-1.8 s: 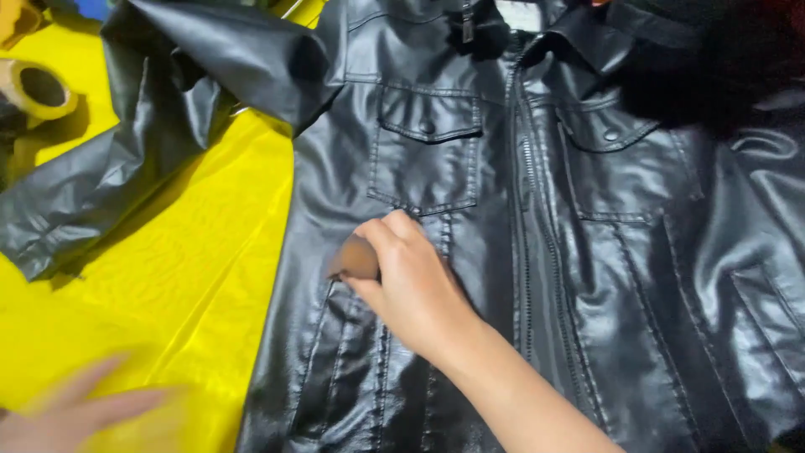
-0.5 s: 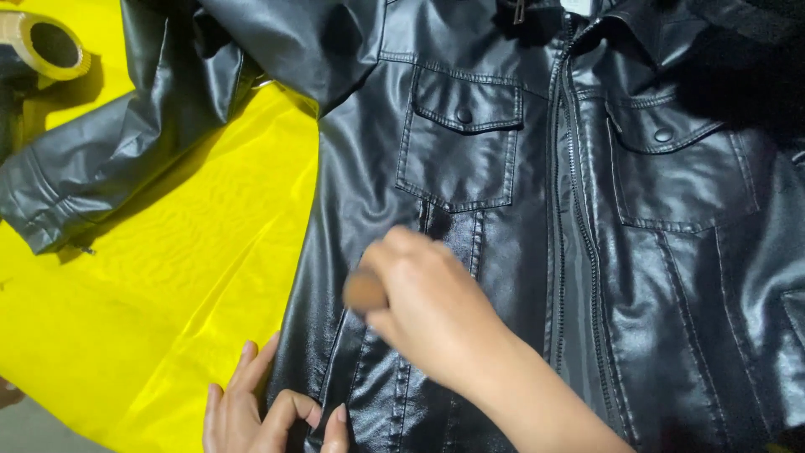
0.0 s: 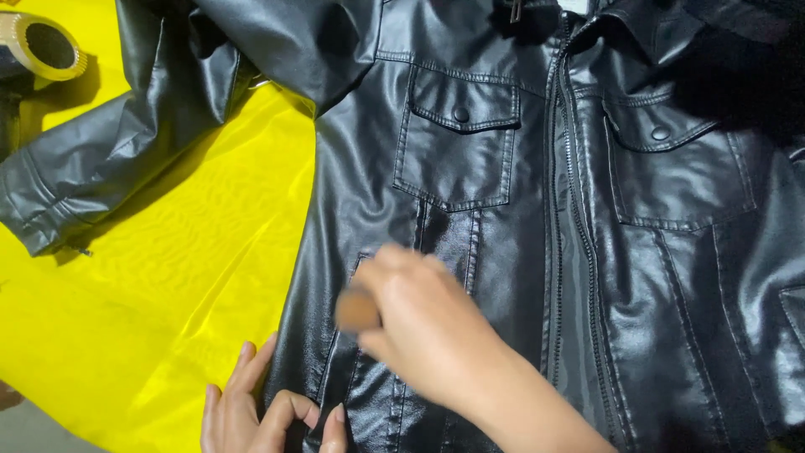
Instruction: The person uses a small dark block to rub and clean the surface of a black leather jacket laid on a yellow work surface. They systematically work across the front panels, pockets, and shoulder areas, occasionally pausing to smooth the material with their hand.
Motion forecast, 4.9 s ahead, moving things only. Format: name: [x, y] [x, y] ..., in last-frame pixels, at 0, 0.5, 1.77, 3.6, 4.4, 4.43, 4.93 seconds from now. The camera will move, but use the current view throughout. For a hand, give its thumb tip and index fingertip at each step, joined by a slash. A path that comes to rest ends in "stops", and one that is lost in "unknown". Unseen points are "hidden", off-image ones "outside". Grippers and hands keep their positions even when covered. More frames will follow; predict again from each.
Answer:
small brown sponge block: [357, 311] [358, 329] [331, 299] [328, 389] [333, 395] [330, 401] [331, 313]
left hand: [341, 414]/[315, 438] [338, 412]/[313, 437] [354, 435]/[352, 409] unknown
right hand: [376, 318]/[370, 277] [372, 347]/[368, 291] [358, 343]/[342, 324] [344, 420]/[350, 390] [319, 420]/[340, 376] [329, 418]/[340, 386] [348, 305]/[345, 321]

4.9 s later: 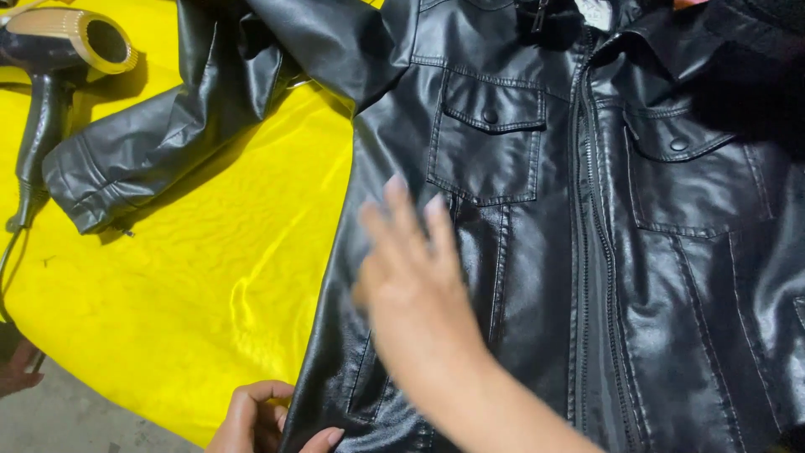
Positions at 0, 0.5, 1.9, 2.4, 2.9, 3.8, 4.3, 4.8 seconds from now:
small brown sponge block: [361, 294] [336, 306] hidden hidden hidden hidden hidden [770, 413]
black leather jacket: [566, 211] [568, 214] hidden [568, 218] [559, 217] [570, 220] [568, 224] [574, 225]
right hand: [376, 288]/[374, 302] [346, 321]/[342, 320] unknown

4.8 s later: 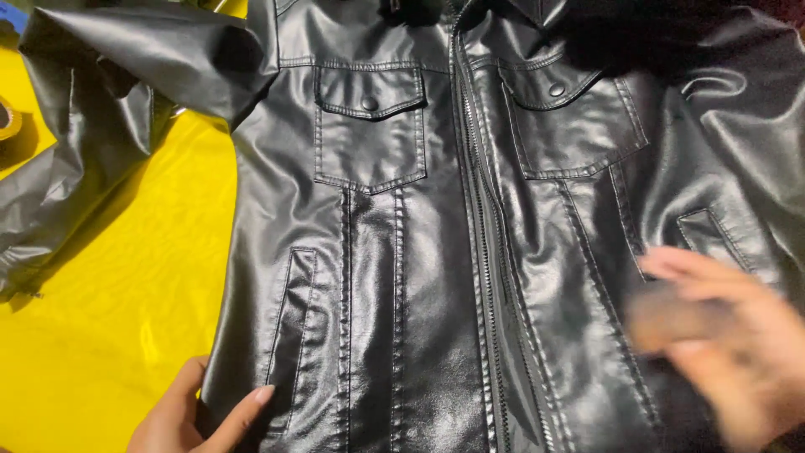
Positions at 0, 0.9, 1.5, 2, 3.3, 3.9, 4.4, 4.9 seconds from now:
small brown sponge block: [677, 320] [496, 284] [347, 201] [335, 198] [327, 233] [318, 199] [296, 232] [275, 251]
left hand: [269, 396]/[244, 381] [267, 313]/[239, 282] [258, 229]/[279, 200] [256, 230]/[271, 188] [246, 224]/[270, 188] [249, 233]/[268, 196] [250, 226]/[273, 197] [250, 228]/[272, 191]
right hand: [702, 347]/[706, 290] [482, 303]/[481, 264] [347, 215]/[340, 184] [353, 212]/[333, 189] [333, 248]/[314, 231] [335, 203]/[313, 181] [291, 248]/[281, 229] [299, 262]/[279, 236]

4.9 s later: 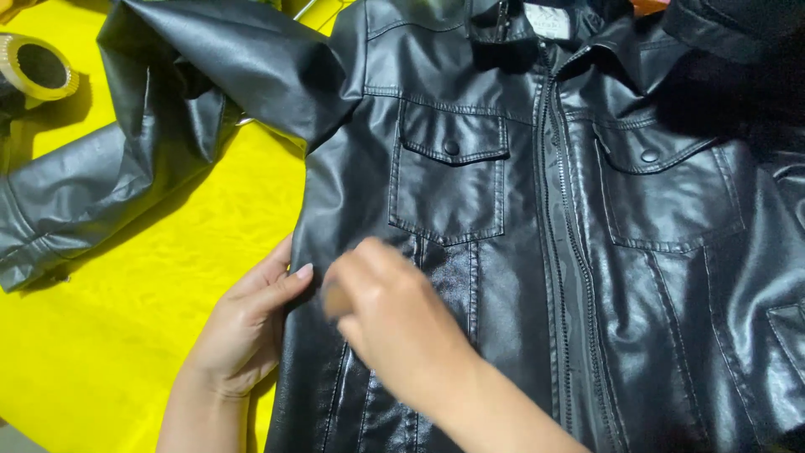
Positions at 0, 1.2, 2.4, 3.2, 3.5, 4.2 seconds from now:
small brown sponge block: [336, 299] [342, 264] [296, 298] [308, 309] [305, 328] [311, 291]
left hand: [311, 271]/[331, 227] [300, 264]/[326, 226] [248, 228]/[325, 226] [241, 224]/[329, 221] [248, 225]/[335, 223] [253, 224]/[337, 222]
right hand: [358, 313]/[343, 284] [349, 284]/[345, 257] [322, 306]/[307, 281] [315, 337]/[296, 318] [314, 363]/[312, 334] [308, 328]/[301, 294]

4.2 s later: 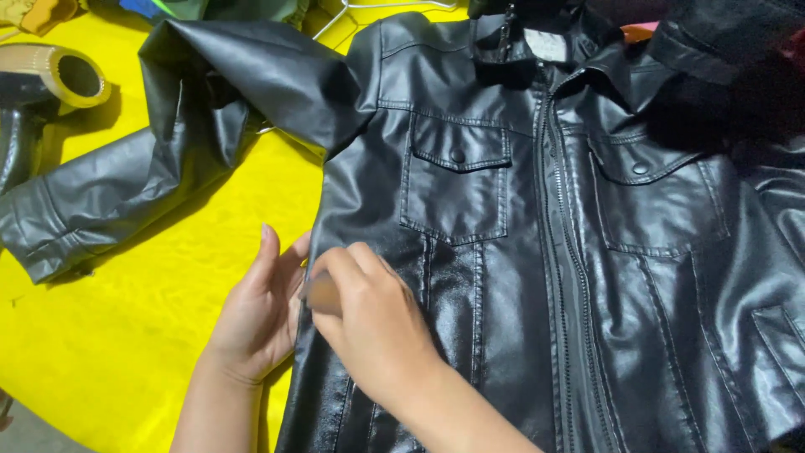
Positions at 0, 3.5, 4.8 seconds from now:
small brown sponge block: [323, 293] hidden [493, 273]
left hand: [271, 228]/[349, 228] [330, 267]/[344, 229] [317, 345]/[334, 323]

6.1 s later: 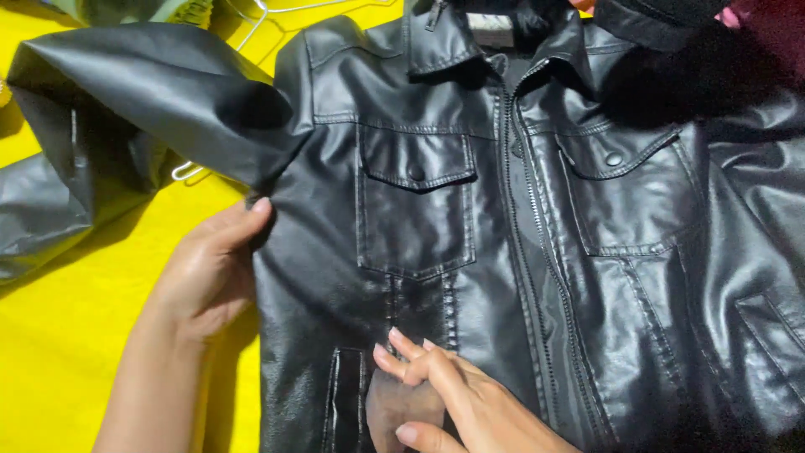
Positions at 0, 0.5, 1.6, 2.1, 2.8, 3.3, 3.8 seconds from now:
small brown sponge block: [402, 409] [360, 292] [307, 233] [262, 312] [258, 328] [289, 303] [315, 274]
black leather jacket: [509, 264] [504, 263] [483, 261] [485, 262] stops
left hand: [274, 212]/[298, 211] [179, 214]/[287, 193] [123, 197]/[282, 177] [125, 196]/[286, 178] [133, 193]/[286, 176] [136, 193]/[289, 181] [134, 191]/[286, 175]
right hand: [405, 423]/[409, 389] [363, 327]/[369, 275] [297, 261]/[294, 240] [277, 315]/[264, 292] [274, 337]/[264, 307] [287, 335]/[278, 305] [312, 308]/[309, 276]

